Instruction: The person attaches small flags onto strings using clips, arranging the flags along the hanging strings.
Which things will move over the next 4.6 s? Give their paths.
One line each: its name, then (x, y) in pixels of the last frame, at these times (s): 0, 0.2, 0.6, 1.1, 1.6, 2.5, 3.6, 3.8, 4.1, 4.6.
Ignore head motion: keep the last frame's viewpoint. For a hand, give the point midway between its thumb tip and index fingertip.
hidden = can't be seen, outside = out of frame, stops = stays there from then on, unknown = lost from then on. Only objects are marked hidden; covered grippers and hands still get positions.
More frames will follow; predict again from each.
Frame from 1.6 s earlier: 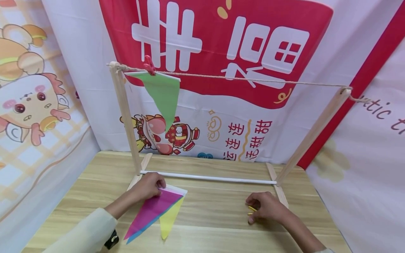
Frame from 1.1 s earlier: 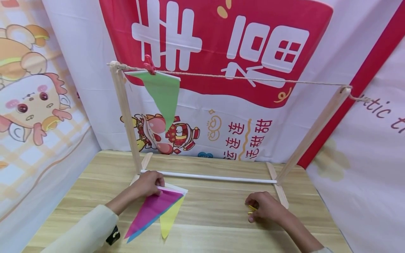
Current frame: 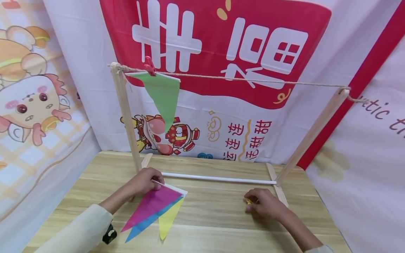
pink triangular flag: (153, 203) (154, 201) (155, 200) (156, 199) (162, 197) (172, 187) (183, 172) (184, 168) (185, 163) (187, 157)
yellow clip: (249, 202) (250, 201) (249, 201) (249, 199) (249, 196) (249, 185) (247, 177) (247, 176) (246, 175) (245, 171)
left hand: (160, 186) (160, 183) (161, 183) (162, 182) (166, 180) (172, 170) (176, 157) (176, 154) (177, 150) (178, 144)
right hand: (241, 203) (242, 202) (242, 201) (242, 200) (242, 196) (241, 186) (239, 177) (239, 175) (238, 174) (237, 172)

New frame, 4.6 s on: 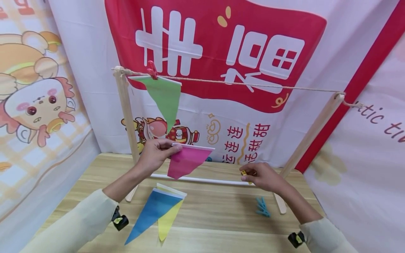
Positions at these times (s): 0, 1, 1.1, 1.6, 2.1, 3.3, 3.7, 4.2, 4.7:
pink triangular flag: (187, 160) (191, 144) (191, 143) (194, 135) (195, 129) (201, 117) (203, 116) (204, 111) (203, 107)
yellow clip: (244, 174) (243, 167) (242, 166) (241, 163) (241, 158) (239, 144) (240, 141) (240, 137) (239, 130)
left hand: (178, 146) (178, 131) (179, 130) (181, 120) (182, 115) (187, 102) (187, 100) (187, 95) (186, 91)
right hand: (236, 174) (235, 168) (235, 168) (233, 164) (233, 160) (232, 147) (232, 143) (232, 140) (231, 133)

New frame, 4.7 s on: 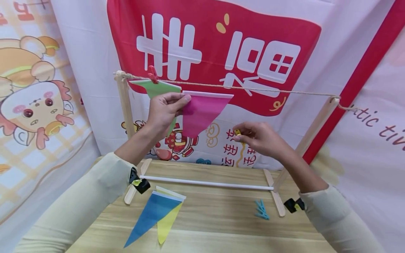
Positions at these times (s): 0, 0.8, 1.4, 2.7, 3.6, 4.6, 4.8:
pink triangular flag: (202, 110) (202, 106) (199, 104) stops
yellow clip: (237, 133) (231, 119) (226, 102) (212, 74) (204, 79) (204, 82) (205, 83)
left hand: (186, 95) (184, 90) (183, 88) (184, 87) stops
right hand: (229, 136) (222, 120) (217, 98) (207, 60) (199, 64) (197, 71) (197, 72)

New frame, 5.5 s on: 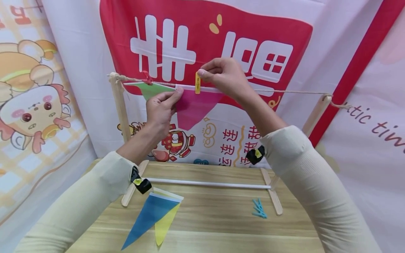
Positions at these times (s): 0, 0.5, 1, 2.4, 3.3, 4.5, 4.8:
left hand: (179, 89) (176, 94) (174, 97) (174, 102) (172, 110) (170, 116) (170, 119)
right hand: (196, 72) (202, 71) (200, 80) (203, 100) (213, 115) (225, 132) (227, 135)

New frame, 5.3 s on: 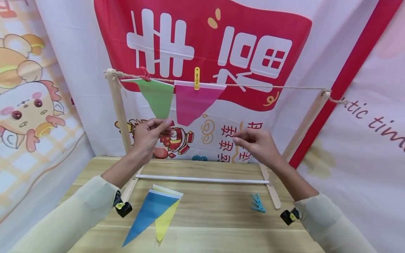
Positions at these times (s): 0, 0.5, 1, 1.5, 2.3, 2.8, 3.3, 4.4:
left hand: (168, 120) (168, 126) (169, 133) (168, 142) (165, 149) (165, 154) (164, 159) (161, 172)
right hand: (230, 139) (234, 146) (236, 153) (238, 161) (241, 168) (242, 174) (243, 180) (246, 196)

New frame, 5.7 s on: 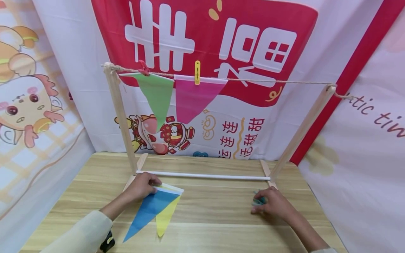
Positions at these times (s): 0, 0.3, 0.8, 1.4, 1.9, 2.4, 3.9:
blue triangular flag: (153, 206) (153, 207) (153, 207) (154, 202) (154, 198) (155, 194) (167, 167)
pair of teal clips: (259, 200) (259, 199) (257, 199) (257, 196) (256, 193) (256, 193) (257, 188)
left hand: (157, 187) (156, 188) (155, 189) (156, 183) (157, 181) (156, 176) (162, 155)
right hand: (249, 205) (249, 206) (249, 205) (247, 197) (248, 192) (248, 188) (247, 173)

